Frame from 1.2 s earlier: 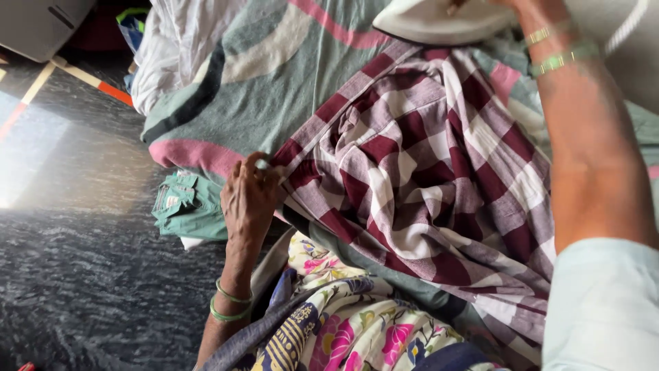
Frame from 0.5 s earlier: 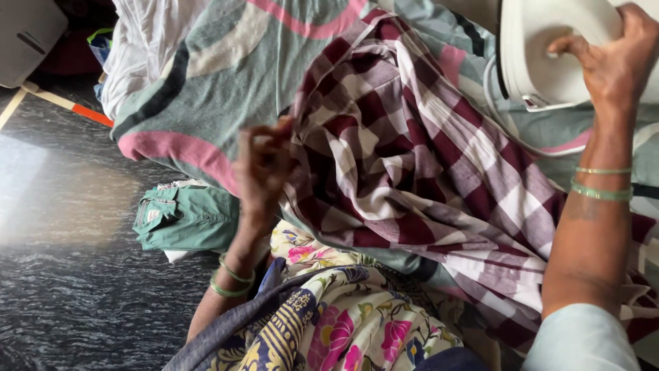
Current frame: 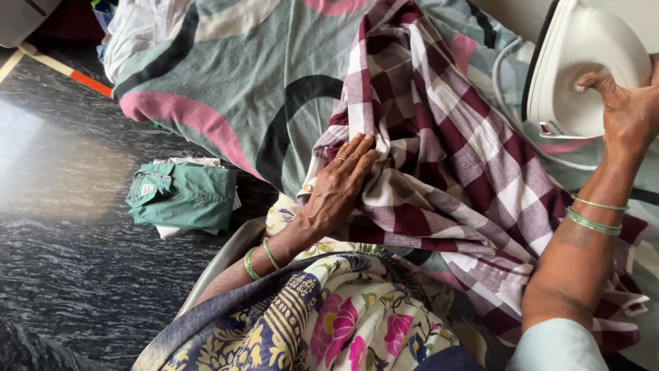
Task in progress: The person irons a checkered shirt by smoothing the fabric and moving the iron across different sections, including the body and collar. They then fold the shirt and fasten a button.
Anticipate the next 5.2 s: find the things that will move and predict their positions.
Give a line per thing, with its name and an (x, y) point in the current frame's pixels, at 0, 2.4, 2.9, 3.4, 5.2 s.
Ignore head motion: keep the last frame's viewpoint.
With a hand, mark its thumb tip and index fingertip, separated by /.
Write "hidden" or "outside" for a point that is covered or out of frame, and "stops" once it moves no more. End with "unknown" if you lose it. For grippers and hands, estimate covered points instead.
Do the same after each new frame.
white clothes iron: (582, 70) outside (655, 154) (650, 152) (650, 152)
maroon and white checkered shirt: (443, 170) (393, 137) (395, 134) (397, 134) (416, 150)
left hand: (357, 173)/(372, 148) (234, 95)/(236, 86) (230, 94)/(233, 86) (235, 93)/(238, 87) (251, 92)/(252, 79)
right hand: (590, 78)/(609, 59) outside unknown

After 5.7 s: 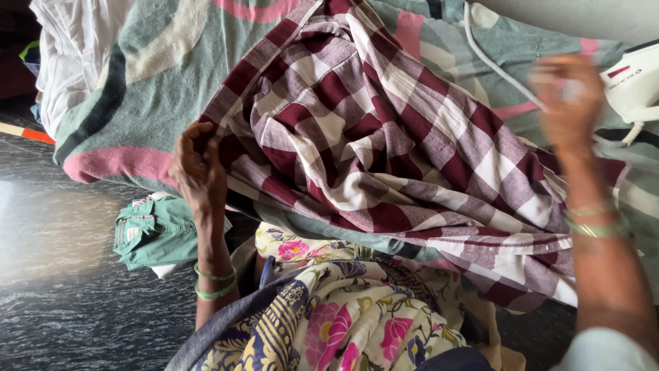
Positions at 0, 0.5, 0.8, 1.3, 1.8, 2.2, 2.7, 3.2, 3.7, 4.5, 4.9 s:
maroon and white checkered shirt: (386, 142) (384, 142) (372, 144) (378, 136) (394, 156) (374, 153) (386, 160) (407, 161) stops
left hand: (214, 142)/(206, 127) (239, 194)/(204, 173) (242, 174)/(227, 156) (186, 120)/(171, 88) (274, 175)/(234, 142) (254, 180)/(235, 166) (269, 164)/(258, 153) (305, 147)/(309, 128) (311, 145)/(304, 132) (321, 140)/(317, 128) (321, 143)/(314, 131)
right hand: (538, 82)/(538, 79) (378, 34)/(383, 23) (379, 19)/(383, 13) (397, 32)/(394, 21) (380, 72)/(377, 60) (389, 70)/(388, 65) (346, 107)/(352, 112) (323, 124)/(328, 113) (321, 130)/(324, 119) (324, 125)/(325, 119) (320, 133)/(321, 124)

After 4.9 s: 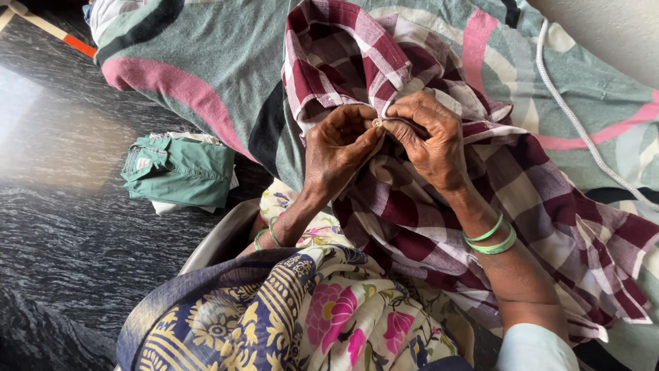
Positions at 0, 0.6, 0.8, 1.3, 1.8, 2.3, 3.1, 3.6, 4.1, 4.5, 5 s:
maroon and white checkered shirt: (460, 180) (464, 182) (463, 184) (467, 186) (469, 190) (468, 190) (474, 190) (476, 190) (473, 189) stops
left hand: (378, 132)/(374, 117) (370, 129)/(369, 121) (367, 132)/(363, 125) (375, 120)/(382, 104) (391, 124)/(406, 94) (386, 126)/(387, 109) (392, 126)/(393, 108) (391, 131)/(397, 106) (390, 124)/(397, 88) (391, 123)/(388, 78) (390, 122)/(391, 86)
right hand: (383, 122)/(387, 114) (379, 136)/(384, 121) (377, 143)/(379, 124) (379, 133)/(389, 117) (399, 126)/(411, 111) (397, 129)/(401, 123) (404, 129)/(404, 109) (405, 126)/(407, 112) (404, 119)/(409, 106) (404, 112)/(409, 104) (399, 113)/(406, 103)

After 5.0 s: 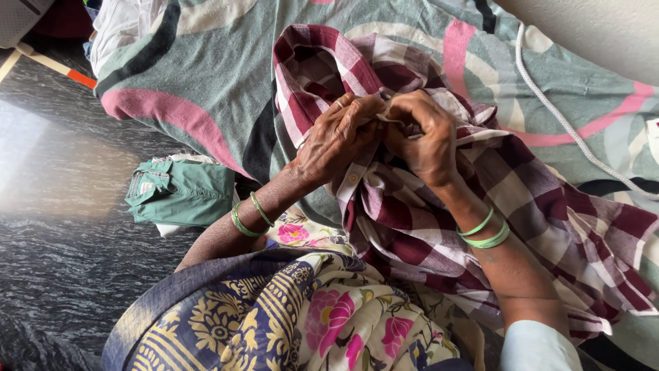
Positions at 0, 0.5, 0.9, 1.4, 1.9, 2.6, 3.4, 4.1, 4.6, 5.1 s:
maroon and white checkered shirt: (457, 188) (457, 187) (455, 188) (443, 181) (440, 181) (428, 179) stops
left hand: (375, 130)/(370, 97) (368, 118)/(374, 103) (350, 110)/(353, 100) (338, 94)/(337, 82) (348, 112)/(361, 97) (332, 176)/(327, 160) (349, 184)/(356, 164) (362, 165)/(368, 162) (367, 171)/(373, 159) (368, 177)/(368, 161)
right hand: (383, 122)/(389, 112) (383, 121)/(389, 106) (389, 132)/(388, 118) (413, 135)/(408, 122) (433, 133)/(429, 122) (413, 138)/(413, 129) (387, 147)/(389, 138) (375, 164)/(379, 150) (381, 158)/(390, 150) (382, 162)/(387, 151)

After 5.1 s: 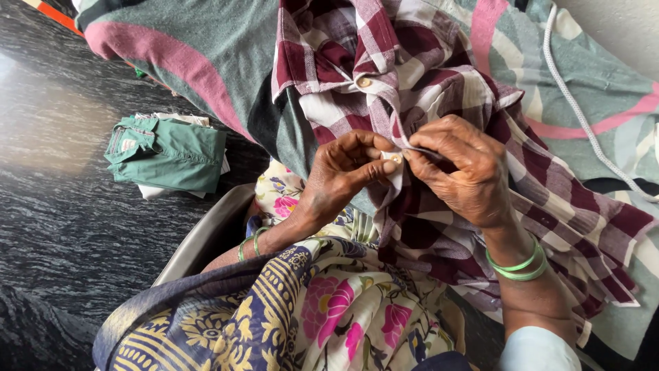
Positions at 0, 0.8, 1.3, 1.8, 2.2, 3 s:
left hand: (388, 165)/(389, 147) (392, 164)/(383, 144) (391, 155)/(383, 116) (398, 154)/(409, 140) (398, 164)/(408, 151) (412, 168)/(432, 135)
right hand: (406, 151)/(415, 140) (403, 167)/(407, 152) (398, 166)/(411, 145) (411, 159)/(426, 142) (420, 166)/(429, 156) (427, 152)/(441, 147)

